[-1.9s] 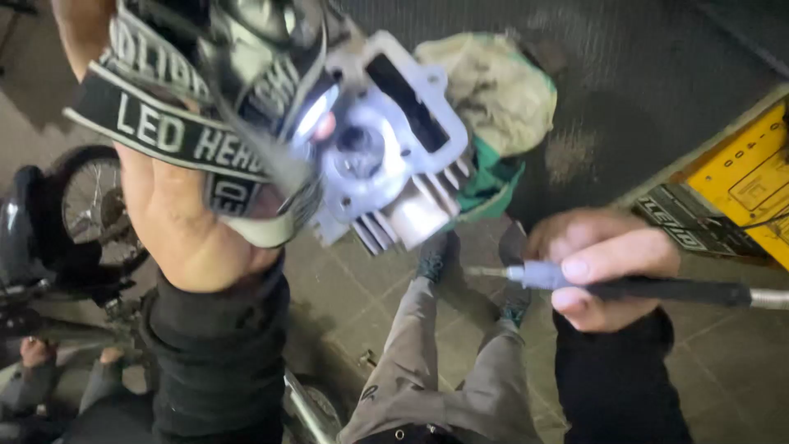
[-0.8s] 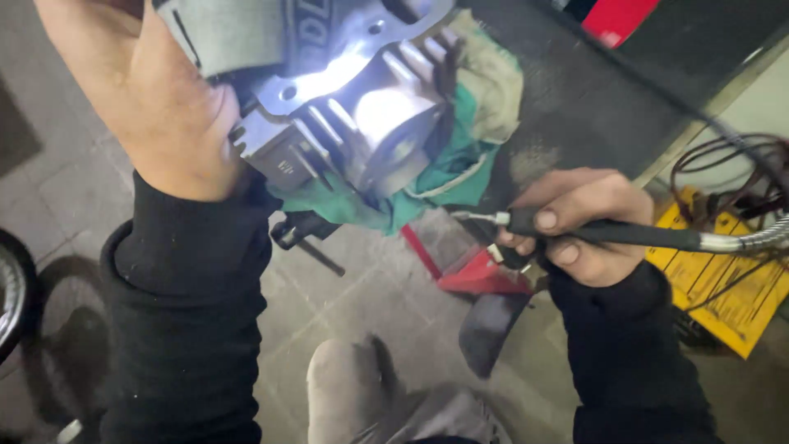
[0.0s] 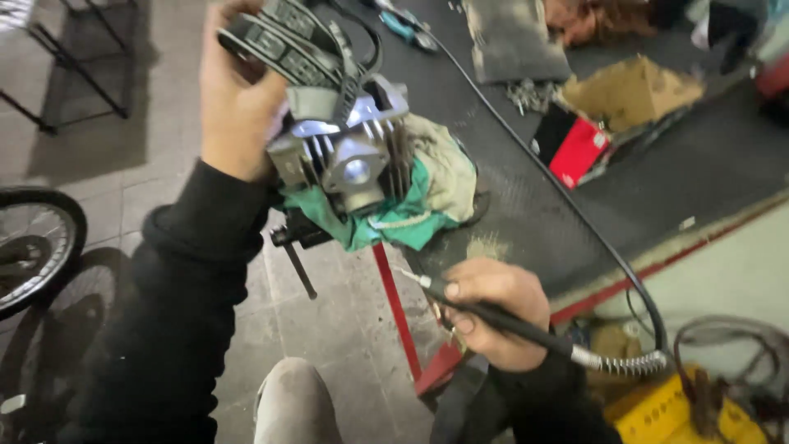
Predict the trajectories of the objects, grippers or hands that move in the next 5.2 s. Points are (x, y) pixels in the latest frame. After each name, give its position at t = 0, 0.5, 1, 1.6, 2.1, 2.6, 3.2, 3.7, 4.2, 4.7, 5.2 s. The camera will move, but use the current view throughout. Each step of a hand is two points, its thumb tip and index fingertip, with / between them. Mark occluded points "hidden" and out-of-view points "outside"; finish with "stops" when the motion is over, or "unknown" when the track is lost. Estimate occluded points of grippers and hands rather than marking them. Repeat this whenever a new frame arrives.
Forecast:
LED headlamp with black and grey strap: (300, 55) (306, 75) (299, 70) (292, 70) (307, 56) (315, 69) (298, 77) stops
black flex-shaft rotary tool handpiece: (499, 318) (500, 313) (446, 297) hidden hidden hidden (400, 323) (376, 274) (367, 262) (370, 266) (396, 282)
left hand: (289, 61)/(262, 6) (299, 73)/(272, 25) (290, 80)/(262, 25) (288, 81)/(257, 30) (301, 71)/(271, 24) (300, 76)/(282, 43) (290, 86)/(256, 36) (298, 87)/(262, 42) (293, 93)/(260, 36) stops
right hand: (458, 322)/(456, 294) (462, 313)/(478, 296) (425, 287)/(430, 246) unknown

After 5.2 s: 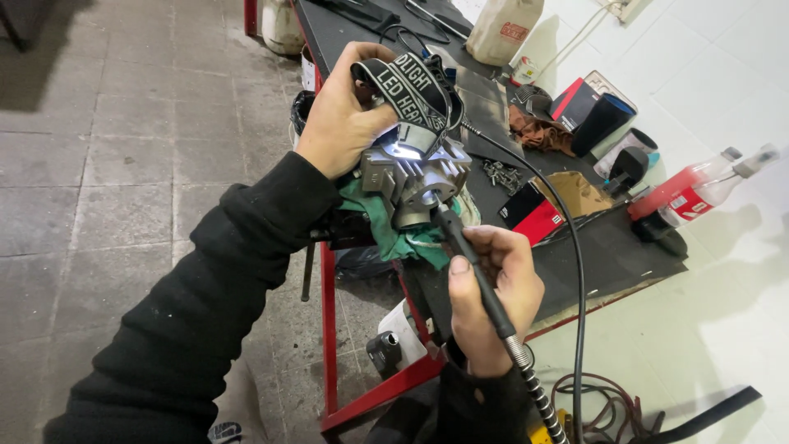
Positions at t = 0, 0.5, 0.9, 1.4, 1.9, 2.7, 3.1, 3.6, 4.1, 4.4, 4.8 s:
black flex-shaft rotary tool handpiece: (476, 273) (466, 269) (463, 260) (458, 252) (452, 252) (453, 254) (454, 257) (450, 251) (454, 258) stops
right hand: (456, 255)/(472, 233) (448, 253)/(466, 229) (443, 240)/(466, 228) (433, 231)/(457, 224) (429, 230)/(453, 225) (430, 233)/(455, 226) (432, 236)/(453, 228) (426, 229)/(448, 221) (431, 235)/(453, 227) (433, 240)/(455, 229) (436, 243)/(455, 229)

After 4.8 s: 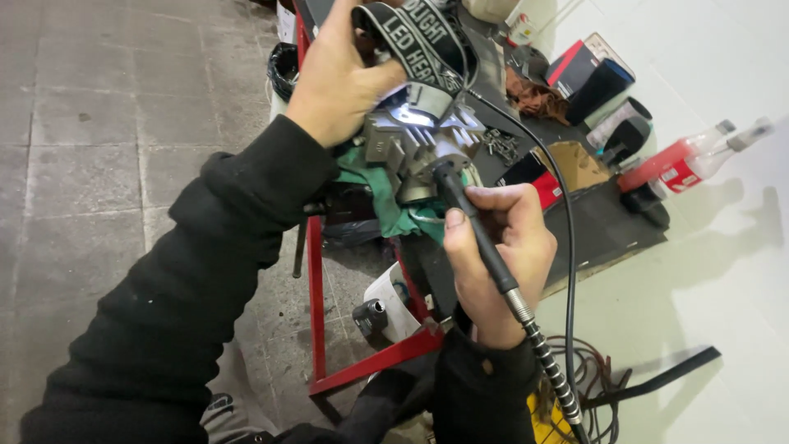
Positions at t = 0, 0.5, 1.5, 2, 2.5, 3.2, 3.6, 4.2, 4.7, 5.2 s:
LED headlamp with black and grey strap: (422, 55) (423, 61) (419, 61) (411, 55) (409, 56) (403, 50) (404, 50) (398, 55) (400, 58) (392, 52)
black flex-shaft rotary tool handpiece: (476, 231) (486, 226) (483, 231) (486, 231) (492, 230) (500, 227) (501, 230) (521, 299) (571, 301) (531, 263)
left hand: (410, 63)/(396, 6) (415, 63)/(400, 14) (414, 62)/(402, 11) (413, 51)/(402, 12) (410, 52)/outside (407, 45)/outside (410, 47)/(400, 0) (401, 54)/(393, 3) (393, 62)/(389, 11) (400, 48)/outside
right hand: (456, 210)/(475, 196) (463, 212)/(481, 197) (461, 213)/(482, 199) (467, 213)/(483, 195) (470, 215)/(488, 194) (479, 218)/(497, 192) (484, 226)/(500, 201) (489, 293)/(511, 258) (530, 295)/(538, 261) (507, 253)/(531, 227)

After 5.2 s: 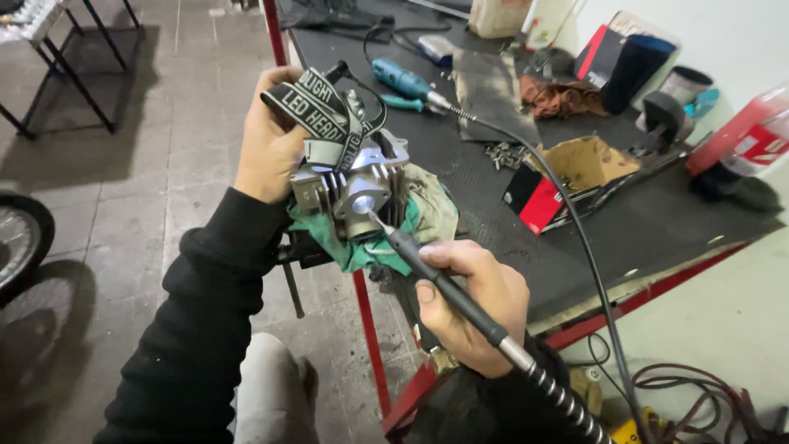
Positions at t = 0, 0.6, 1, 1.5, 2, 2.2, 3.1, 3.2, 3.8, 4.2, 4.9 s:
black flex-shaft rotary tool handpiece: (446, 287) (424, 284) (392, 253) (390, 254) (395, 253) (397, 253) (406, 261) (405, 261) (409, 263) (407, 263) (402, 265)
left hand: (323, 111)/(305, 73) (312, 123)/(296, 81) (314, 124)/(298, 82) (316, 125)/(298, 85) (318, 127)/(299, 89) (316, 126)/(299, 88) (318, 115)/(299, 76) stops
right hand: (421, 280)/(438, 251) (400, 277)/(422, 255) (370, 245)/(392, 223) (365, 250)/(385, 223) (375, 250)/(391, 226) (373, 250)/(390, 226) (383, 260)/(402, 233) (384, 261)/(403, 234) (386, 264)/(402, 237) (385, 265)/(404, 237) (378, 263)/(403, 241)

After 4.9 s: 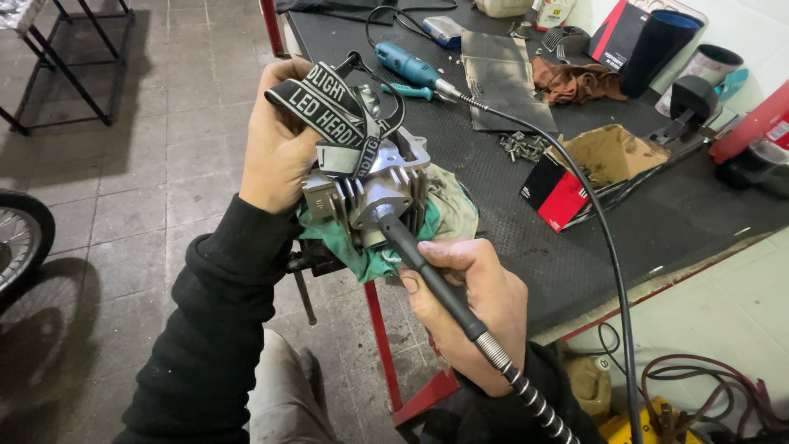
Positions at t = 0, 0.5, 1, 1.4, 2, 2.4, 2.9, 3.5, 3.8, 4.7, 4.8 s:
LED headlamp with black and grey strap: (327, 117) (328, 118) (329, 119) (334, 117) (338, 128) stops
black flex-shaft rotary tool handpiece: (433, 277) (430, 282) (432, 280) (433, 261) (411, 266) (413, 268) (416, 271) (414, 266) (414, 270) (423, 273) (422, 274)
left hand: (334, 112)/(314, 70) (334, 117)/(313, 73) (333, 115)/(313, 72) (337, 120)/(317, 74) (332, 130)/(311, 95) (326, 140)/(309, 85) (329, 144)/(313, 91) (330, 139)/(313, 87) stops
right hand: (407, 276)/(433, 251) (404, 279)/(431, 254) (406, 277)/(432, 251) (407, 261)/(428, 237) (384, 263)/(407, 238) (384, 264)/(406, 240) (386, 266)/(408, 241) (385, 264)/(407, 242) (387, 268)/(409, 242) (398, 272)/(419, 248) (398, 272)/(419, 249)

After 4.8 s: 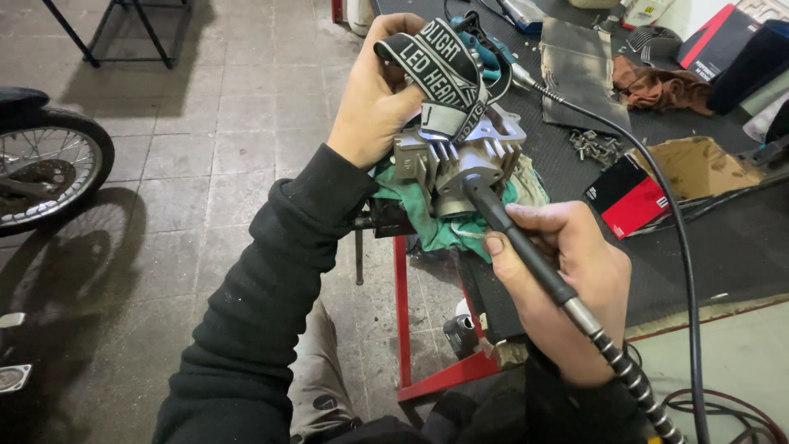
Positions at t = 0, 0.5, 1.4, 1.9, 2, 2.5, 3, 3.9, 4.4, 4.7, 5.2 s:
black flex-shaft rotary tool handpiece: (519, 242) (520, 244) (519, 243) (519, 247) (520, 249) (528, 246) (531, 247) (532, 250) stops
left hand: (430, 87)/(423, 30) (427, 91)/(422, 33) (432, 88)/(424, 33) (431, 86)/(419, 31) (431, 86)/(420, 30) (433, 69)/(425, 19) stops
right hand: (493, 236)/(519, 215) (494, 235)/(521, 214) (493, 236)/(519, 217) (493, 243)/(521, 221) (494, 243)/(521, 221) (507, 248)/(529, 219) (510, 249)/(529, 221) (505, 249)/(529, 224) (508, 249)/(530, 222) stops

